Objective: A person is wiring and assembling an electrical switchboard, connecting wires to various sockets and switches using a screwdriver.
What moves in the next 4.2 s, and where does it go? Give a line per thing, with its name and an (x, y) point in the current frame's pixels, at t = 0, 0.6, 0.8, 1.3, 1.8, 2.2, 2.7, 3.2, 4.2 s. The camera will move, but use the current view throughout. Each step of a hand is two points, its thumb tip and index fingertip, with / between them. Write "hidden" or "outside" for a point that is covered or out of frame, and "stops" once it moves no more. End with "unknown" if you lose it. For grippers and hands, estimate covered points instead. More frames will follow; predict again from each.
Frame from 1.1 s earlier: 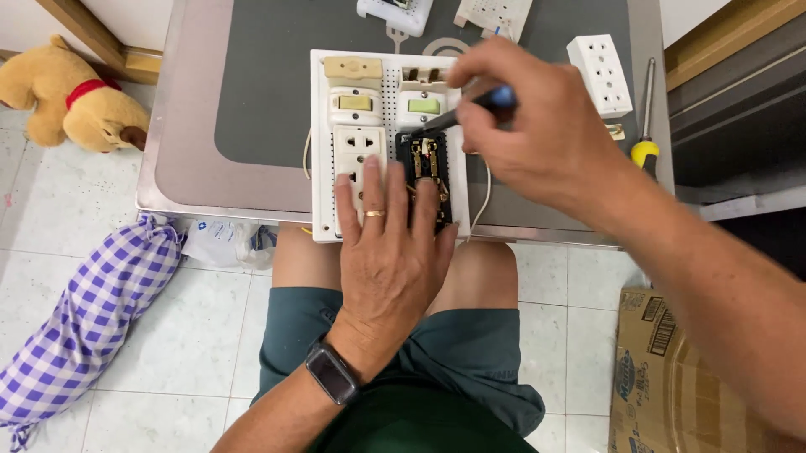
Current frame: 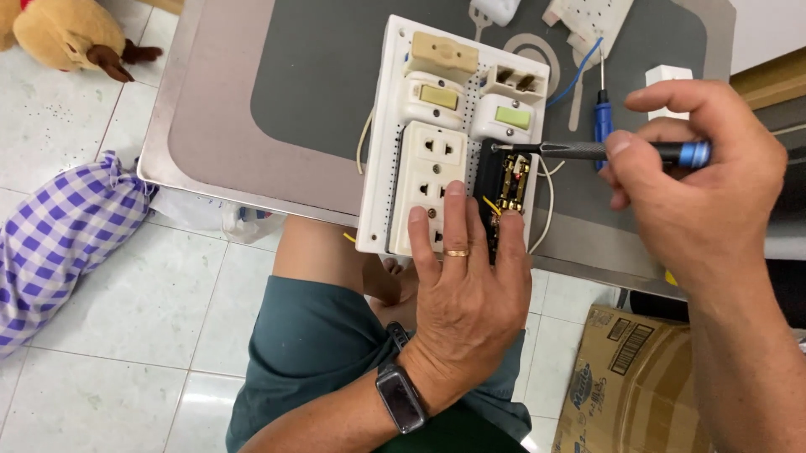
black screwdriver with blue cap: (611, 151) (600, 156) (597, 144) (555, 127) (554, 134) (542, 102) hidden hidden hidden
left hand: (514, 243)/(505, 209) (512, 238)/(499, 204) (518, 247)/(495, 204) (523, 260)/(495, 214) (522, 258)/(495, 213) (519, 261)/(499, 213) (516, 278)/(513, 221) (500, 284)/(515, 228) (484, 283)/(495, 211)
right hand: (621, 140)/(639, 104) (611, 146)/(613, 145) (598, 138)/(605, 134) (552, 111)/(547, 74) (551, 127)/(536, 81) (519, 90)/(544, 82) (540, 130)/(564, 118) (570, 156)/(581, 155) (566, 145)/(588, 152)

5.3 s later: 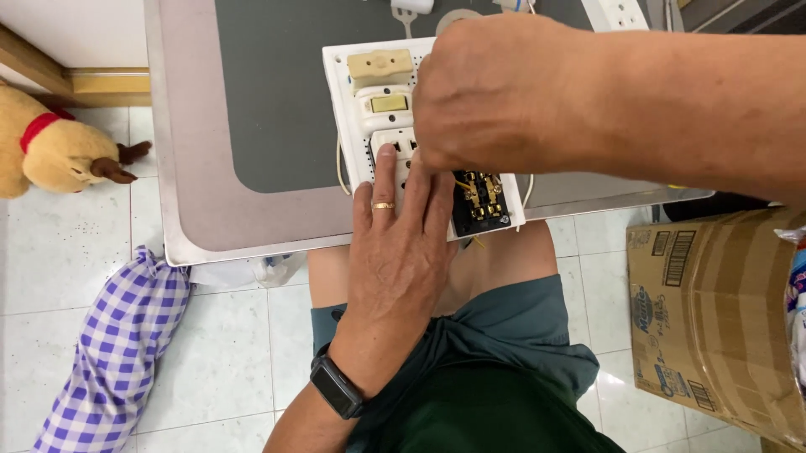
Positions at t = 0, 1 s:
right hand: (469, 110)/(486, 116) (491, 112)/(505, 120)

